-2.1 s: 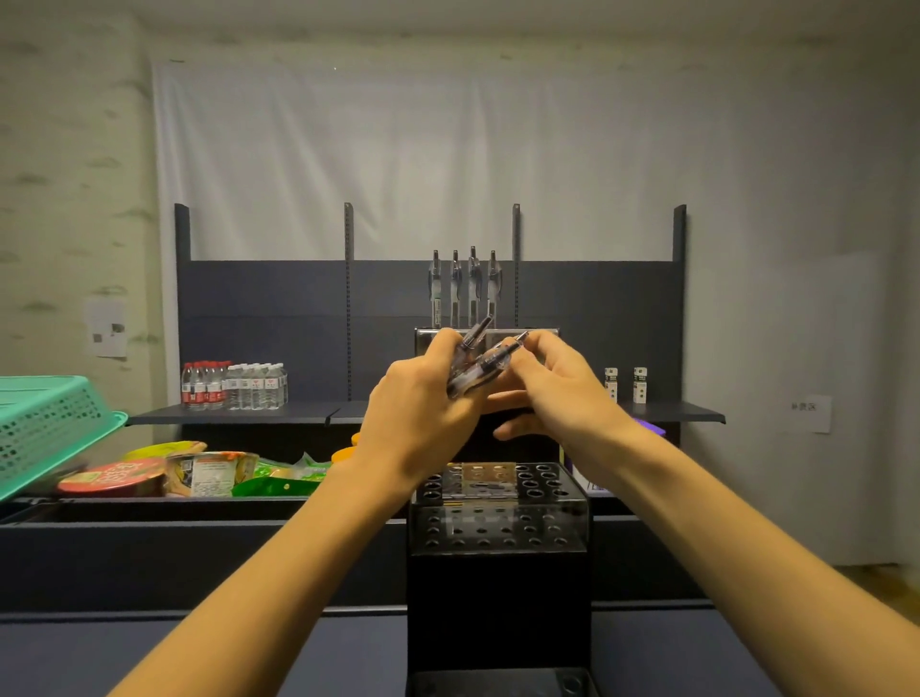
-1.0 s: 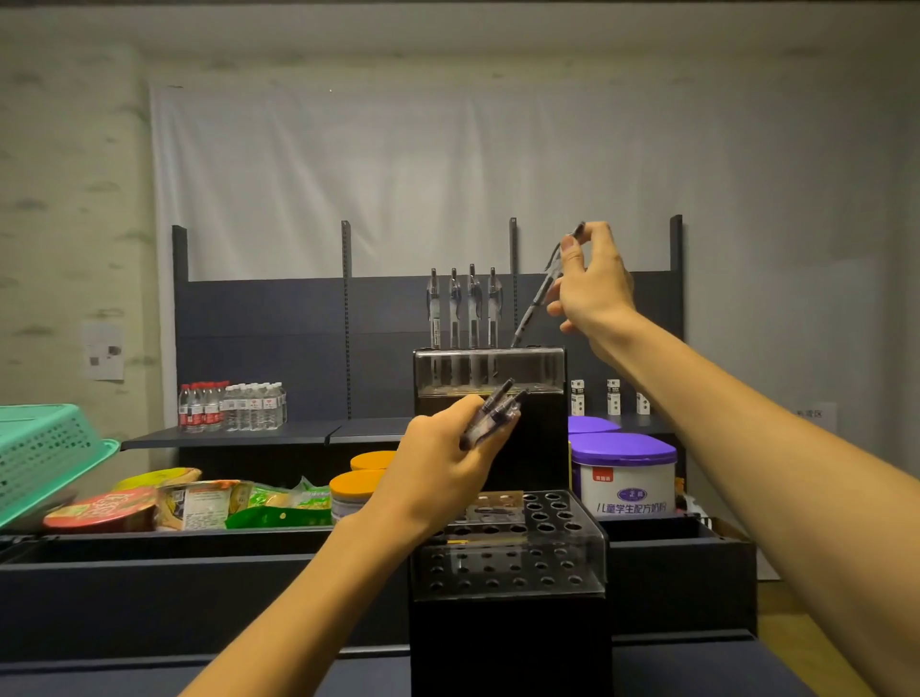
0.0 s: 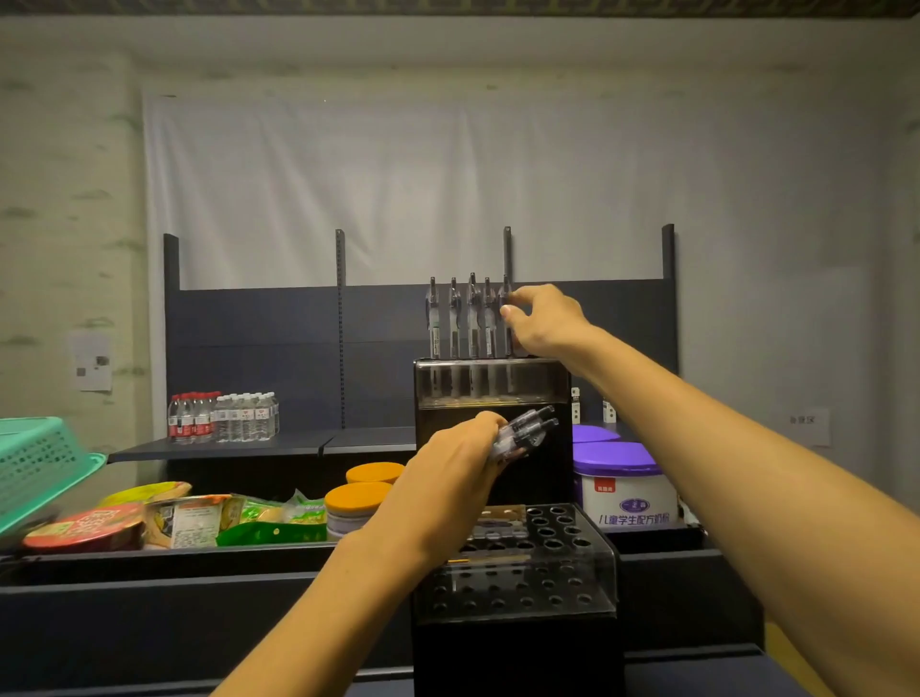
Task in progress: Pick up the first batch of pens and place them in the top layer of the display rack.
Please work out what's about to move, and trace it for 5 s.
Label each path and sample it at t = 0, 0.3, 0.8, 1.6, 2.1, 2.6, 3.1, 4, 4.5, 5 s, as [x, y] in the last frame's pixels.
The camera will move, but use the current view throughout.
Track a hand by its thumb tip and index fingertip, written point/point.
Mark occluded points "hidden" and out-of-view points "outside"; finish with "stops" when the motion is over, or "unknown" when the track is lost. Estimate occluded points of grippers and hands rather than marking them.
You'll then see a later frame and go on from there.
first bunch of gel pens: [517, 435] [527, 438] [514, 420] [494, 413] [479, 412] [489, 457] [497, 464] [504, 467] [499, 469] [499, 454]
black and clear gel pen: hidden hidden hidden [515, 390] [613, 336] [571, 291] [529, 314] [529, 326] stops
left hand: [506, 448]/[510, 437] [513, 435]/[518, 406] [497, 434]/[507, 401] [491, 425]/[490, 391] [479, 423]/[463, 431] [493, 466]/[477, 481] [498, 472]/[487, 480] [501, 472]/[487, 476] [497, 471]/[490, 459] [498, 465]/[490, 435]
right hand: [504, 302]/[506, 291] [517, 298]/[524, 294] [547, 375]/[544, 375] [533, 367]/[530, 372] [645, 295]/[640, 301] [585, 261]/[594, 254] [530, 290]/[528, 276] [550, 370]/[552, 394] [526, 447]/[518, 468] [524, 391]/[511, 400]

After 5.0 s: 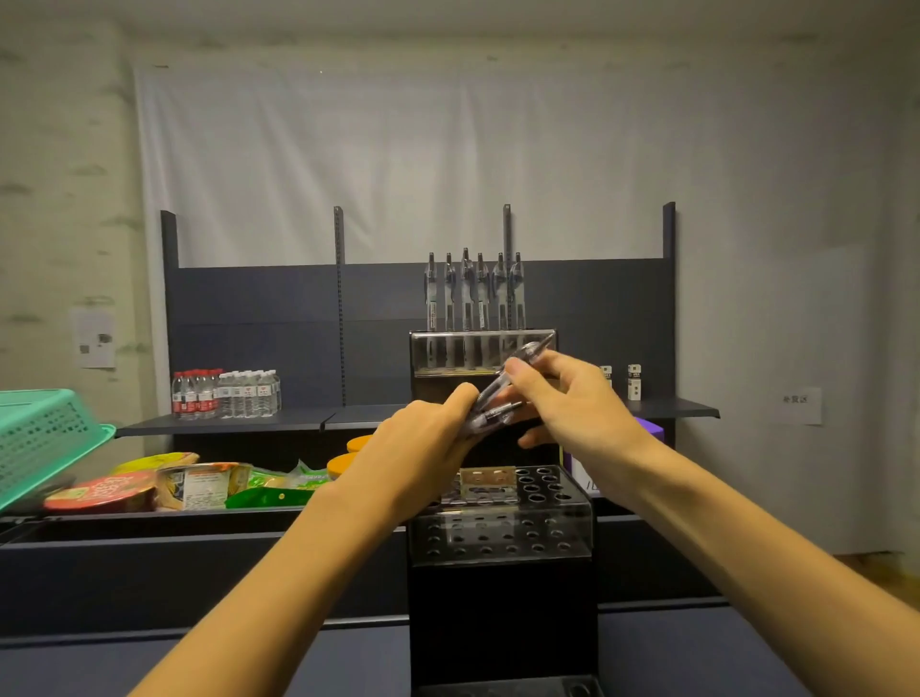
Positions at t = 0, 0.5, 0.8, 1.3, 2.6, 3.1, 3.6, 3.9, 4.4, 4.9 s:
black and clear gel pen: [507, 377] [595, 254] [551, 258] [521, 294] stops
black and clear gel pen: hidden [490, 434] [491, 436] [489, 433] [477, 398] [492, 347] [551, 257] [518, 262] [503, 285] [492, 296]
left hand: [488, 427]/[481, 401] [501, 439]/[479, 420] [500, 438]/[482, 422] [500, 438]/[483, 423] [488, 404]/[456, 414] [467, 385]/[438, 404] [401, 409]/[383, 418] [399, 406]/[382, 416] stops
right hand: [512, 358]/[500, 367] [624, 214]/[606, 229] [559, 224]/[553, 231] [513, 272]/[523, 269] [494, 394]/[487, 391] [529, 312]/[518, 320] [582, 206]/[581, 211] [536, 209]/[538, 211] [501, 250]/[513, 258] [490, 270]/[512, 257]

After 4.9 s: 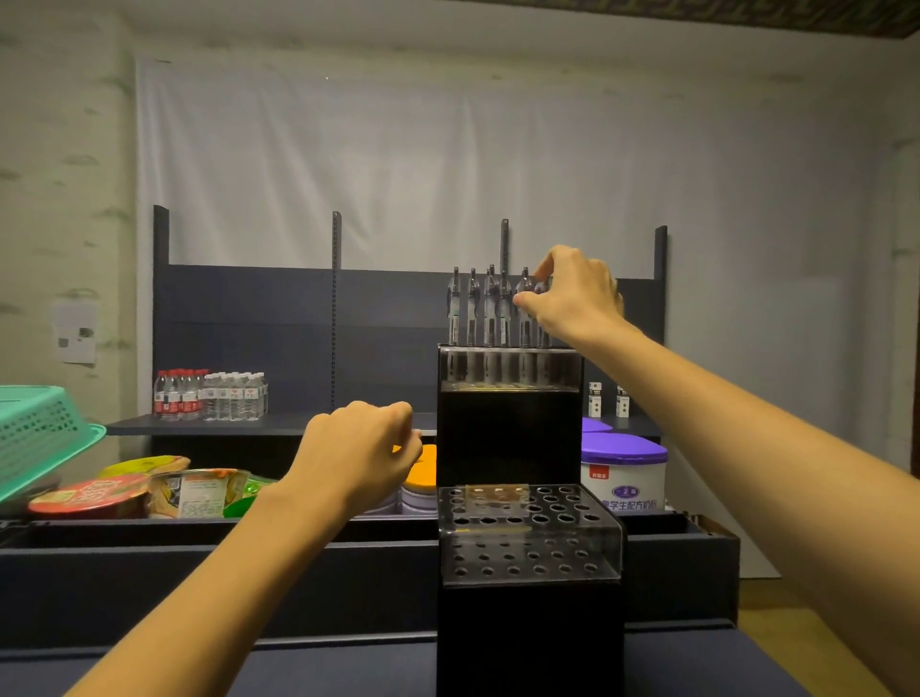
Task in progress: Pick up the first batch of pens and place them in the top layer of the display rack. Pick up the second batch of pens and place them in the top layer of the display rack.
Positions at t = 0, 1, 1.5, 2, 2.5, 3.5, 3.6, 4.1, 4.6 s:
left hand: [424, 415]/[405, 424] outside outside outside outside outside outside outside outside
right hand: [517, 288]/[538, 277] outside/[92, 694] outside outside outside outside outside outside outside

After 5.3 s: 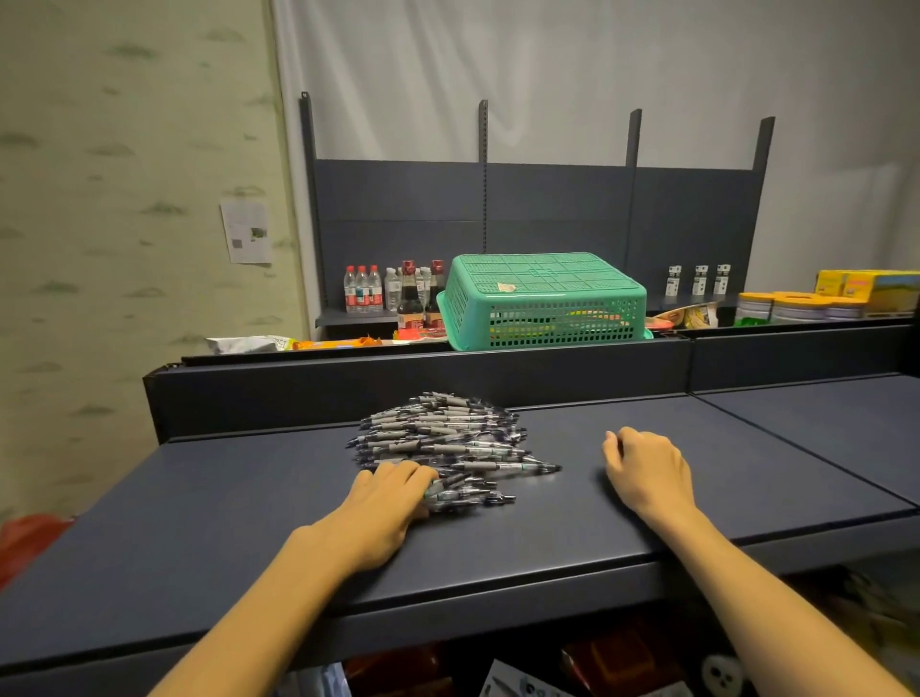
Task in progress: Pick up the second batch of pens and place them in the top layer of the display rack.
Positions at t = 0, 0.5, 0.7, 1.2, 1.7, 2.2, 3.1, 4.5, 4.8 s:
second bunch of gel pens: [448, 493] [448, 491] [449, 492] [450, 491] [455, 488] [447, 481] [440, 493] outside outside
left hand: [427, 496]/[440, 476] [426, 505]/[429, 481] [426, 509]/[432, 477] [428, 509]/[415, 495] [438, 511]/[411, 501] [421, 514]/[411, 497] [436, 497]/[421, 470] outside outside
right hand: [615, 433]/[627, 461] [616, 433]/[628, 463] [617, 433]/[629, 461] [616, 432]/[626, 461] [616, 431]/[626, 460] [616, 431]/[625, 458] [615, 432]/[626, 460] outside outside

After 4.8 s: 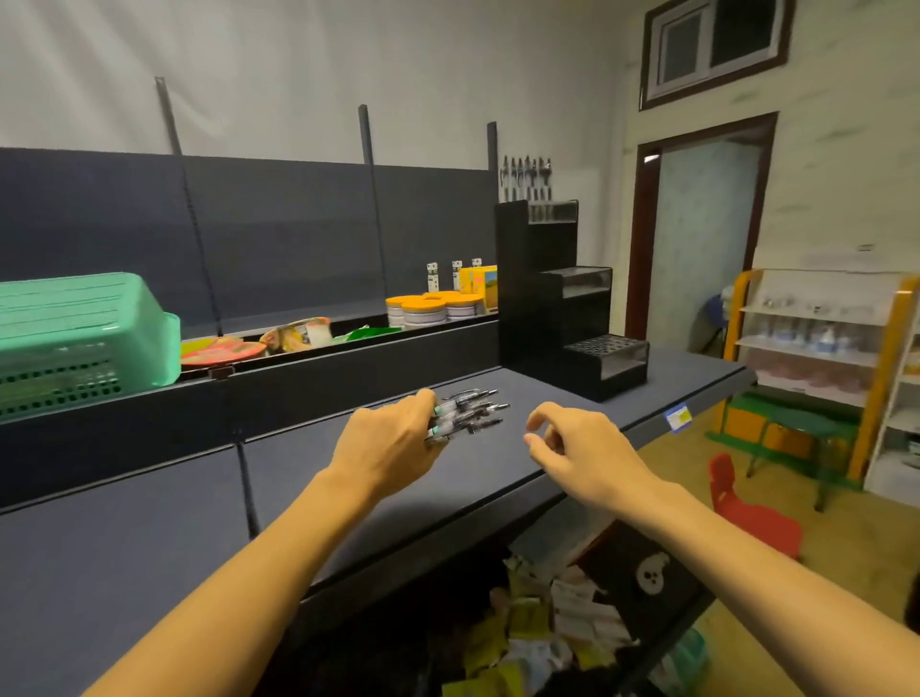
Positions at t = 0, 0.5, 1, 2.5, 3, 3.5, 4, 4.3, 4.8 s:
second bunch of gel pens: [461, 414] [571, 340] [615, 269] [578, 245] [576, 248] [574, 250] [571, 246] [566, 228] [558, 201]
black and clear gel pen: hidden hidden hidden [550, 168] [542, 175] [539, 182] [540, 185] [546, 183] hidden
left hand: [444, 431]/[423, 418] [558, 351]/[551, 335] [614, 275]/[601, 262] [579, 255]/[570, 251] [578, 257]/[566, 253] [576, 257]/[563, 254] [575, 253]/[559, 250] [572, 233]/[553, 229] [569, 207]/[559, 223]
right hand: [522, 433]/[523, 425] [589, 339]/[585, 335] [620, 266]/[617, 259] [551, 156]/[548, 157] [538, 169]/[542, 177] [539, 181]/[544, 175] [537, 182]/[548, 180] [544, 181]/[549, 189] [567, 170]/[557, 180]

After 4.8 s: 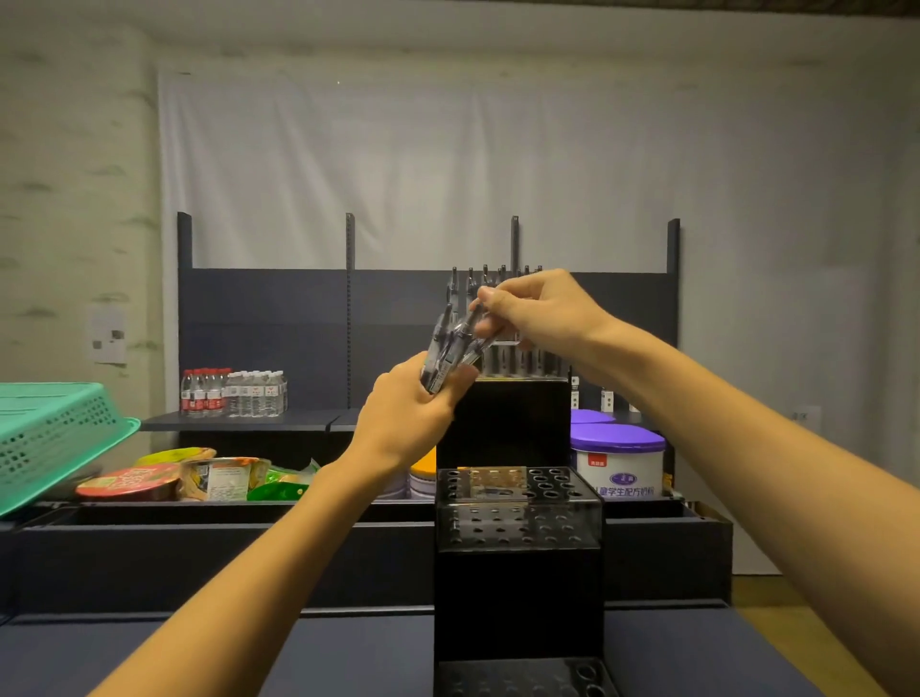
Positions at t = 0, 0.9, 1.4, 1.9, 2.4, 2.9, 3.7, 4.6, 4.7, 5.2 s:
second bunch of gel pens: [451, 349] [411, 355] [426, 357] [421, 353] [409, 351] [407, 334] [403, 351] [460, 400] [466, 400] [474, 407]
black and clear gel pen: [464, 333] [521, 269] [467, 276] [457, 296] [457, 292] [457, 292] [457, 292] hidden hidden hidden
black and clear gel pen: hidden hidden hidden hidden hidden [424, 334] [450, 354] [474, 283] [471, 281] [452, 307]
left hand: [476, 361]/[457, 390] [439, 363]/[425, 394] [450, 365]/[430, 399] [446, 360]/[428, 397] [437, 359]/[422, 397] [441, 337]/[436, 373] [433, 360]/[443, 387] [473, 411]/[466, 407] [474, 412]/[472, 399] [484, 420]/[475, 413]
right hand: [478, 290]/[469, 308] [553, 238]/[550, 246] [489, 248]/[490, 247] [465, 273]/[487, 280] [470, 291]/[487, 294] [436, 328]/[427, 337] [466, 301]/[465, 307] [489, 228]/[495, 234] [473, 231]/[483, 238] [440, 273]/[458, 274]

